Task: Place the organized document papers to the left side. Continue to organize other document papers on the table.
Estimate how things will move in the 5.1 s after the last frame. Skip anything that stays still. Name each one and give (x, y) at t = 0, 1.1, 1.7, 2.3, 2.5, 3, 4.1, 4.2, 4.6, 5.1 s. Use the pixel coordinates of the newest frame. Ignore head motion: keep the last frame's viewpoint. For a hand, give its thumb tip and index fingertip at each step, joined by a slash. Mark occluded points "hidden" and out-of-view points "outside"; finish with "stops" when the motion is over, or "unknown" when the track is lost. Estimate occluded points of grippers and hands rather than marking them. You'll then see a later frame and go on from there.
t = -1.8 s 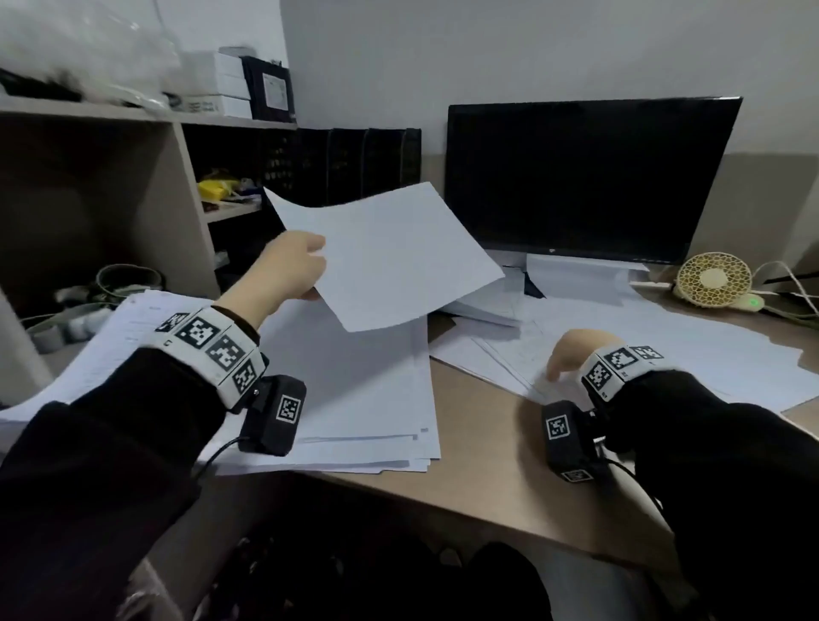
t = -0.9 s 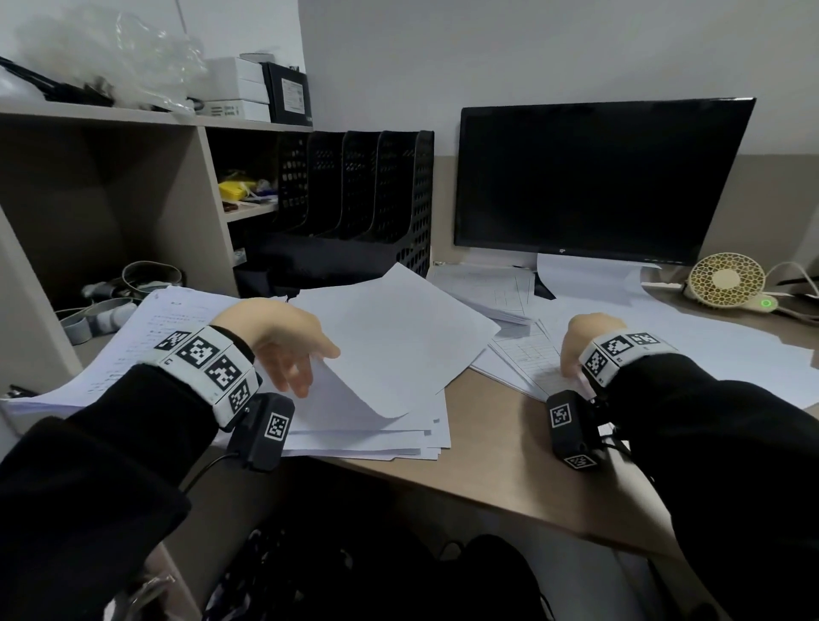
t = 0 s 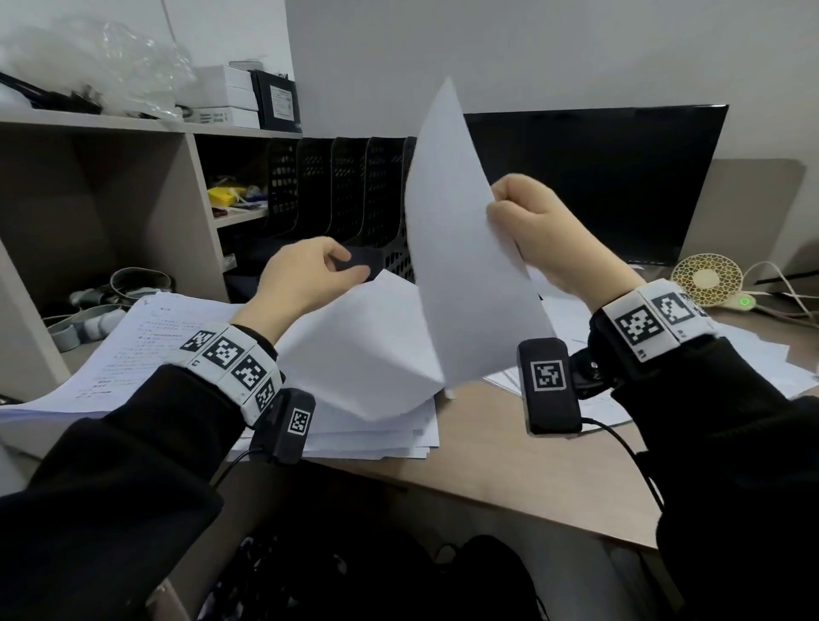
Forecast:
blank white sheet: (463, 250) (406, 293) (399, 363) (398, 375) (385, 361) (373, 334) stops
blank white sheet: hidden (320, 338) (234, 184) hidden hidden hidden hidden hidden hidden hidden
left hand: (368, 266)/(349, 255) (298, 232)/(303, 254) (250, 137)/(248, 163) (442, 338)/(411, 351) (418, 321)/(403, 334) (405, 341)/(392, 345) (567, 251)/(554, 257) (566, 257)/(557, 259) (565, 261)/(562, 264) (568, 261)/(567, 263)
right hand: (494, 210)/(493, 214) (499, 310)/(493, 305) (465, 382)/(472, 374) (441, 341)/(441, 342) (428, 340)/(422, 314) (429, 335)/(427, 318) (628, 361)/(641, 333) (628, 364)/(638, 339) (637, 370)/(638, 355) (641, 370)/(639, 363)

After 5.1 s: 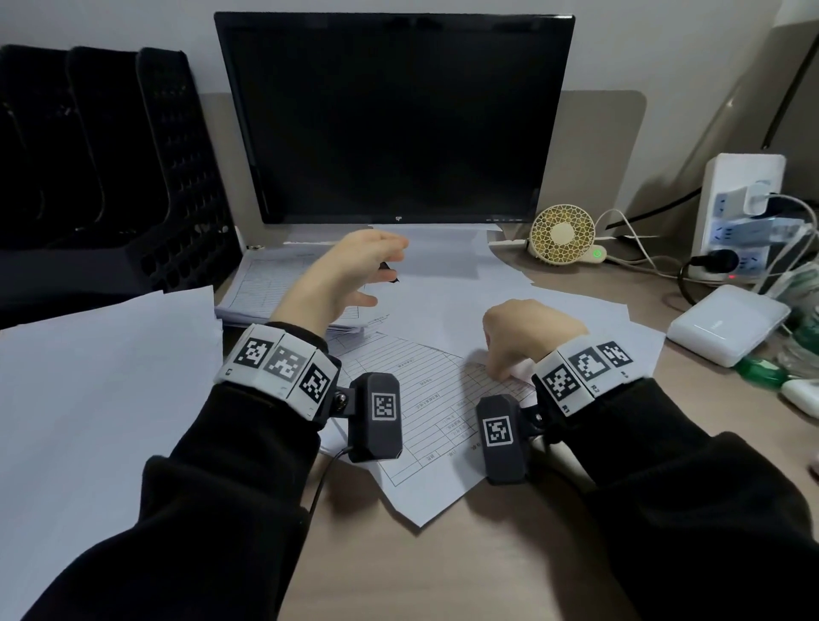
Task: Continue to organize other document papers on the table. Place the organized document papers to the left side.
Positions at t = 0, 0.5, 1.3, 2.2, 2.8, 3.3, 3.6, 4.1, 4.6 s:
bunch of blank white sheets: (518, 311) (515, 309) (451, 144) (332, 179) outside outside outside outside outside
left hand: (405, 242)/(408, 242) (402, 246)/(406, 245) (373, 217)/(363, 197) (190, 90)/(130, 195) outside outside outside outside (277, 323)/(262, 306)
right hand: (506, 371)/(503, 360) (489, 312)/(497, 315) (550, 188)/(546, 195) (462, 183)/(475, 225) (227, 352)/(249, 370) (221, 371)/(240, 400) (261, 344)/(267, 367) (205, 411)/(220, 410) (396, 346)/(404, 349)

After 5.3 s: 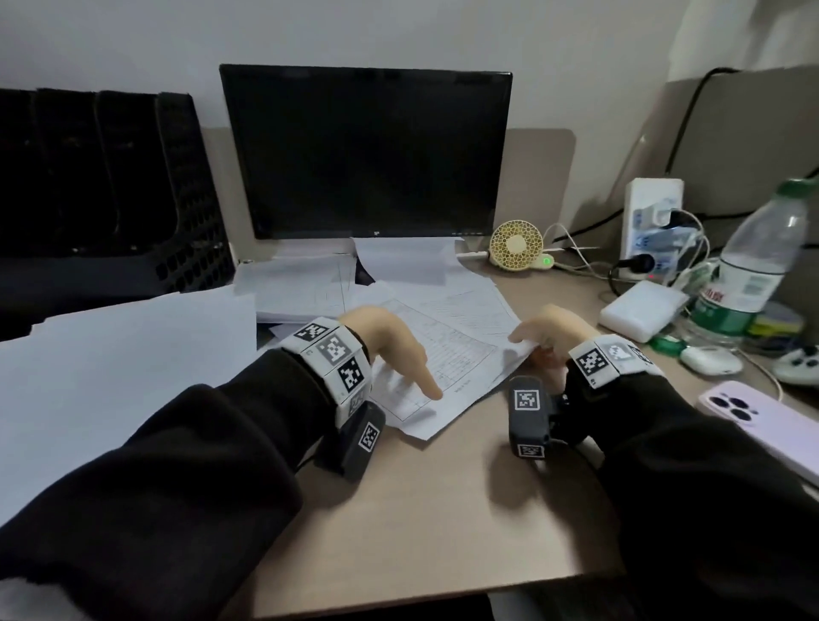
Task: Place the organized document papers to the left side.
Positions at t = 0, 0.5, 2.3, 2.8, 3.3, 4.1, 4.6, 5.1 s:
bunch of printed forms: (442, 352) (428, 320) hidden (336, 335) (336, 336) (347, 330) (360, 309) (373, 324)
left hand: (438, 393)/(411, 373) (462, 320)/(431, 303) unknown
right hand: (514, 344)/(518, 344) (485, 263)/(489, 264) unknown

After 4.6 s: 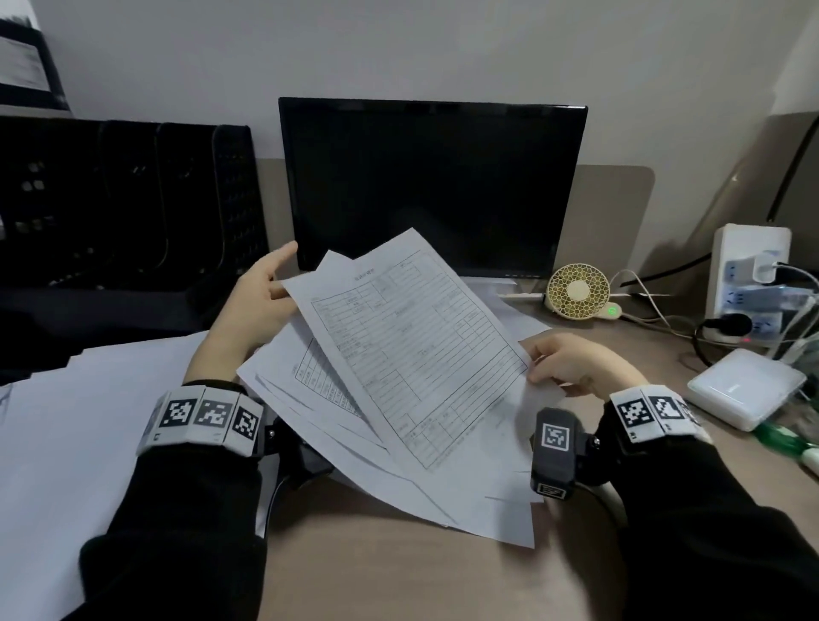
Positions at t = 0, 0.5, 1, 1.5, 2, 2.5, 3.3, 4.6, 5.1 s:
bunch of printed forms: (403, 365) (416, 385) (439, 356) (465, 325) (465, 334) (469, 344) (489, 319) (469, 311) (393, 306)
blank white sheet: hidden hidden hidden (467, 525) (467, 525) (467, 525) (467, 525) outside hidden
left hand: (319, 296)/(296, 242) (341, 292)/(355, 258) (348, 246)/(366, 257) (382, 289)/(389, 288) (368, 299)/(373, 291) (361, 311)/(364, 289) (356, 322)/(365, 290) outside outside
right hand: (538, 379)/(521, 375) (484, 360)/(502, 322) (514, 306)/(509, 295) (529, 303)/(522, 308) (545, 315)/(538, 309) (579, 324)/(575, 314) (550, 318)/(543, 304) (541, 335)/(545, 317) (450, 322)/(464, 338)

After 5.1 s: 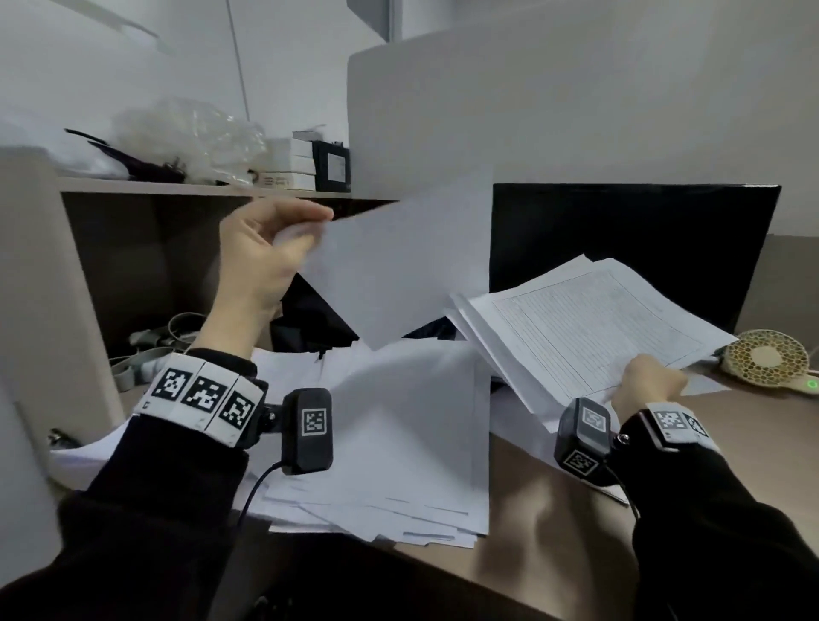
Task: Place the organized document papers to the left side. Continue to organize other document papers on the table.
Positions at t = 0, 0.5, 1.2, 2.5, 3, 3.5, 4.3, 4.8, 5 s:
bunch of printed forms: (589, 333) (567, 328) (521, 332) (527, 334) (548, 345) stops
blank white sheet: (403, 262) (378, 409) (427, 386) stops
blank white sheet: hidden hidden (647, 360) (647, 360) (647, 360) (647, 360) (743, 437) (758, 452) (758, 455)
left hand: (322, 233)/(327, 215) (287, 438)/(333, 427) (442, 301)/(418, 320) (454, 350)/(449, 358) (546, 394)/(539, 409) (616, 447)/(607, 443) (630, 477)/(615, 456) (637, 505)/(646, 449) (623, 475)/(638, 436)
right hand: (632, 354)/(649, 365) (608, 361)/(609, 365) (581, 363)/(572, 347) (555, 380)/(558, 380) (613, 398)/(616, 407) (610, 400)/(624, 385) (693, 433)/(708, 431) (704, 474)/(731, 445) (700, 479)/(725, 448)

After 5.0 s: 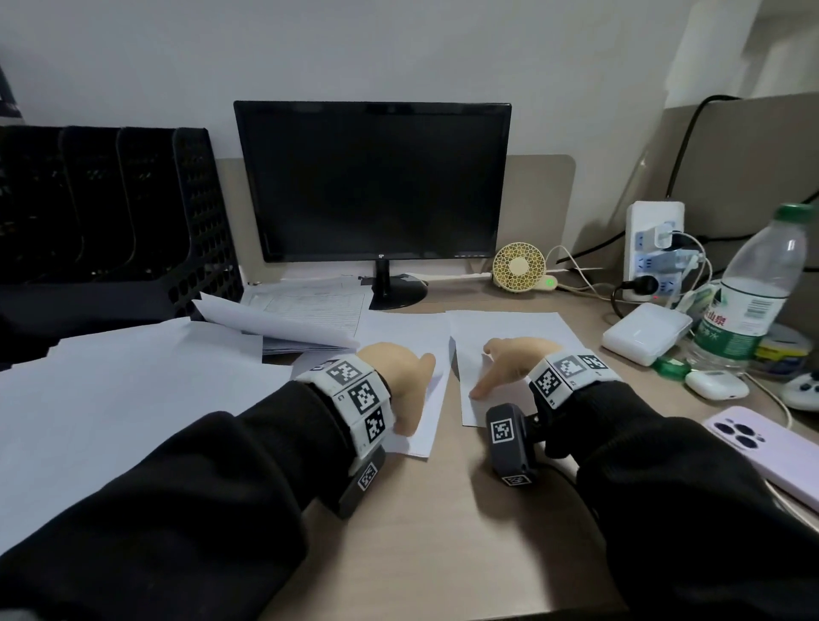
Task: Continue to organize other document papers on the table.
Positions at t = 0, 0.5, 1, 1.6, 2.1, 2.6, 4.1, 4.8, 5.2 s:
thin stack of white sheets: (403, 371) (389, 364) (410, 382) (404, 360) (364, 323) (456, 259) (499, 328) (373, 164) (315, 221)
blank white sheet: (509, 359) (504, 350) (508, 370) (508, 370) (508, 370) (508, 370) (496, 426) hidden hidden
left hand: (399, 420)/(416, 372) (371, 312)/(382, 299) (419, 402)/(423, 403) (426, 419)/(424, 403) (397, 288)/(377, 286) (407, 241)/(383, 253) (431, 351)/(426, 336) (292, 216)/(297, 225) (218, 188)/(227, 191)
right hand: (470, 394)/(490, 357) (494, 343)/(501, 336) (497, 372)/(509, 357) (497, 391)/(497, 375) (480, 392)/(482, 390) (520, 288)/(495, 320) (540, 330)/(550, 314) (466, 235)/(471, 243) (407, 274)/(398, 284)

